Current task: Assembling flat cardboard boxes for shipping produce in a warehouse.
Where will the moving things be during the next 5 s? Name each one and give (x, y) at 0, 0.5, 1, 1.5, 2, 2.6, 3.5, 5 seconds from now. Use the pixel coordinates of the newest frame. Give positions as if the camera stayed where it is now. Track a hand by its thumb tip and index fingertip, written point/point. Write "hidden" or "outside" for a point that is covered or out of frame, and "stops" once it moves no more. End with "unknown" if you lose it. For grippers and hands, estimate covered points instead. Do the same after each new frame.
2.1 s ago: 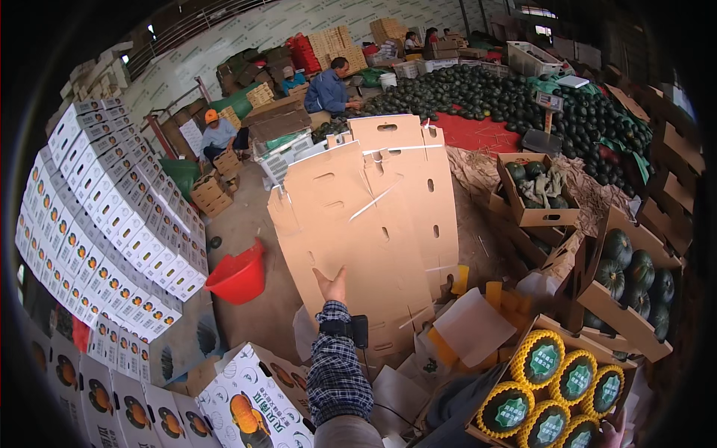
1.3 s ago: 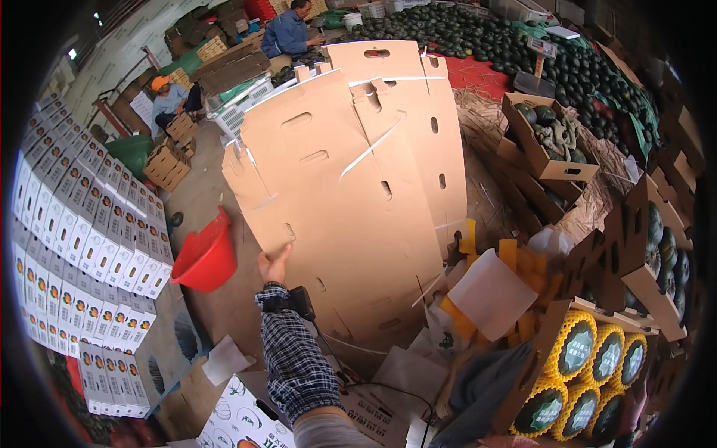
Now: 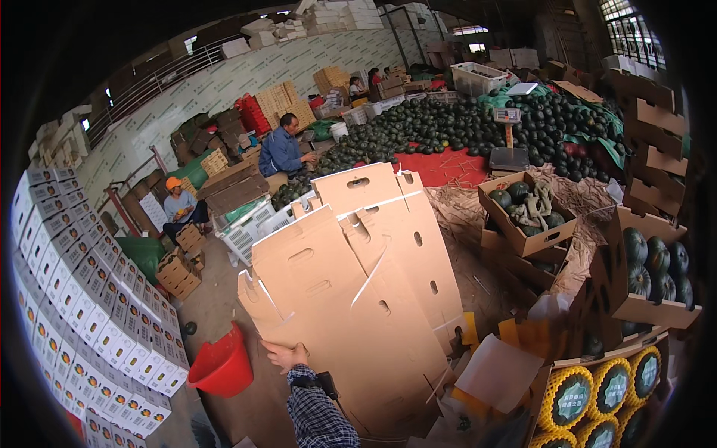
bundle of flat cardboard box blanks: (342, 314) (331, 319) (350, 331) (457, 335) (542, 299) (642, 228) (686, 305) (616, 312)
left hand: (300, 347)/(259, 341) (294, 361)/(254, 360) (316, 395)/(265, 401) (384, 416)/(296, 405) (486, 415)/(409, 380) outside/(443, 310) (618, 250)/(630, 257) (636, 400)/(663, 347)

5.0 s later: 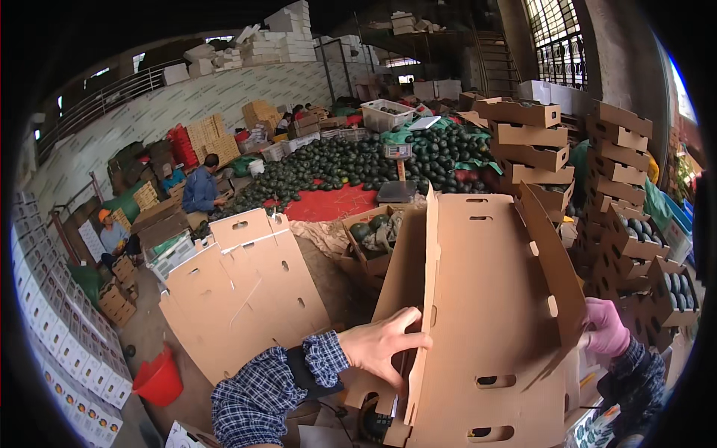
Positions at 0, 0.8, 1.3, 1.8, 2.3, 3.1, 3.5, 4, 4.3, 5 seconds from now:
bundle of flat cardboard box blanks: (398, 291) (398, 291) (398, 291) (398, 291) (398, 291) (398, 291) (398, 291) (398, 291) (398, 291) (462, 339)
white pumpkin-print box lid: (487, 308) (477, 328) (478, 335) (496, 308) (500, 319) (501, 323) (495, 347) (488, 353) (454, 277) (294, 226)
left hand: (412, 381)/(431, 338) outside/(410, 398) outside/(418, 425) (441, 386)/(441, 348) (402, 440)/(424, 424) (456, 230)/(452, 220) (454, 276)/(459, 250) (458, 269)/(461, 253) (351, 218)/(343, 211) (239, 295)/(229, 286)
right hand: (578, 336)/(577, 324) (567, 447)/(582, 386) (570, 426)/(567, 409) (549, 398)/(574, 345) (528, 439)/(510, 429) (556, 238)/(561, 219) (550, 280)/(542, 252) (541, 266)/(537, 257) (602, 211)/(594, 194) (566, 353)/(554, 350)

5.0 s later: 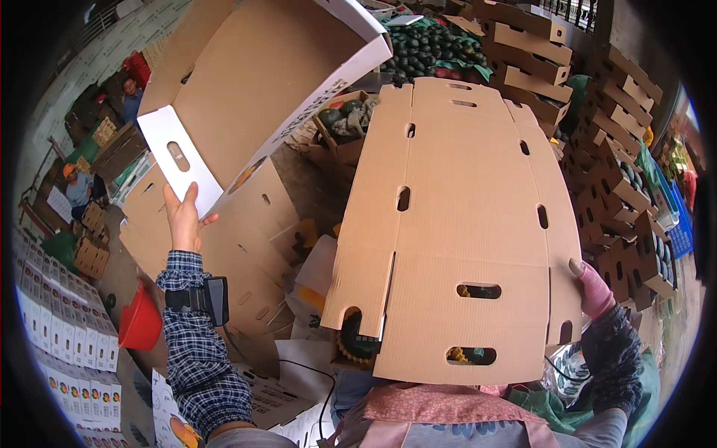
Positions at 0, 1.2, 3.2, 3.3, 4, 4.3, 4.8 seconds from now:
bundle of flat cardboard box blanks: (465, 218) (496, 163) stops
white pumpkin-print box lid: (258, 95) (307, 71) (283, 146) (283, 143) (365, 232) (382, 268) (341, 339)
left hand: (192, 185)/(182, 178) (183, 164)/(197, 161) (195, 183)/(199, 175) (194, 182)/(200, 174) (183, 164)/(198, 145) (162, 175)/(186, 151) (202, 249)/(235, 252)
right hand: (573, 256)/(555, 253) (578, 139)/(580, 136) (463, 318)/(468, 309) (463, 316)/(468, 308) (603, 317)/(529, 258) (563, 367)/(546, 274) (452, 430)/(471, 358)

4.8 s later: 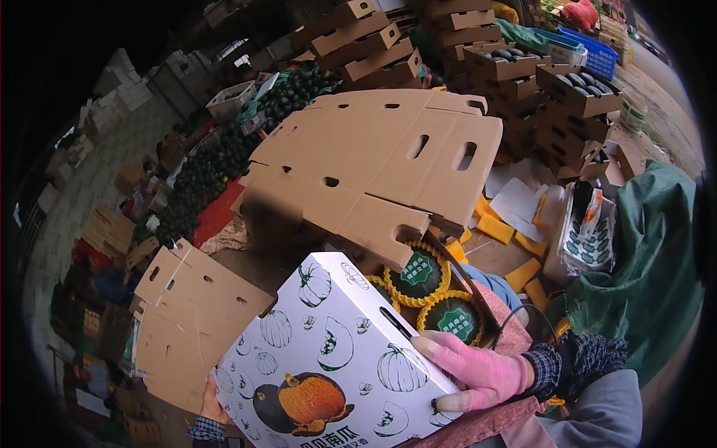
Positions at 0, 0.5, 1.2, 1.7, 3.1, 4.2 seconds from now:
white pumpkin-print box lid: (325, 375) (342, 384) (336, 410) (381, 377) (406, 369) (431, 373)
cardboard tray of six yellow-netted pumpkins: (431, 300) (441, 320) (438, 350) hidden hidden hidden
left hand: (207, 368)/(234, 356) (216, 363)/(239, 354) (184, 371)/(200, 360) (208, 372)/(240, 357) (330, 403)/(341, 388) (337, 442)/(358, 428)
right hand: (439, 403)/(417, 338) (460, 317)/(455, 275) (462, 381)/(449, 308) (489, 314)/(459, 293) unknown

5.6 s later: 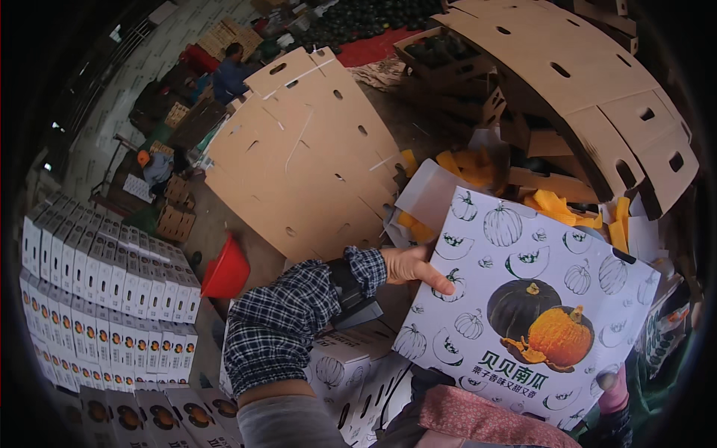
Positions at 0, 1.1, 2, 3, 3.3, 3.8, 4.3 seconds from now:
white pumpkin-print box lid: (527, 314) (351, 250) (478, 221) (256, 377) (243, 377) (242, 378) (278, 349)
left hand: (448, 294)/(469, 270) (202, 167)/(249, 170) (344, 338)/(373, 297) outside/(280, 435) outside (415, 422)/(412, 401) (261, 365)/(239, 342)

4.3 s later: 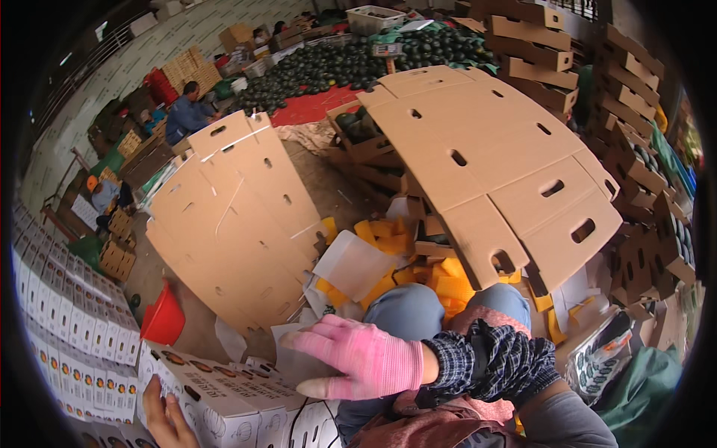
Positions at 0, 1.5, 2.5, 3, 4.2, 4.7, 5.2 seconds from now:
bundle of flat cardboard box blanks: (499, 151) (513, 178) (516, 92) stops
white and brown box lid: (499, 148) (525, 149) (540, 139) (529, 149) (532, 157) (521, 197) (523, 216)
left hand: (189, 402)/(172, 383) (446, 173)/(428, 153) (441, 177)/(440, 128) (406, 295)/(433, 258) (485, 214)/(495, 204) (459, 86)/(472, 100) (483, 124)/(483, 109)
right hand: (307, 392)/(289, 343) (600, 229)/(604, 220) (640, 171)/(641, 187) (594, 323)/(600, 313) (592, 214)/(581, 204) (581, 144)/(575, 133) (591, 152)/(576, 132)

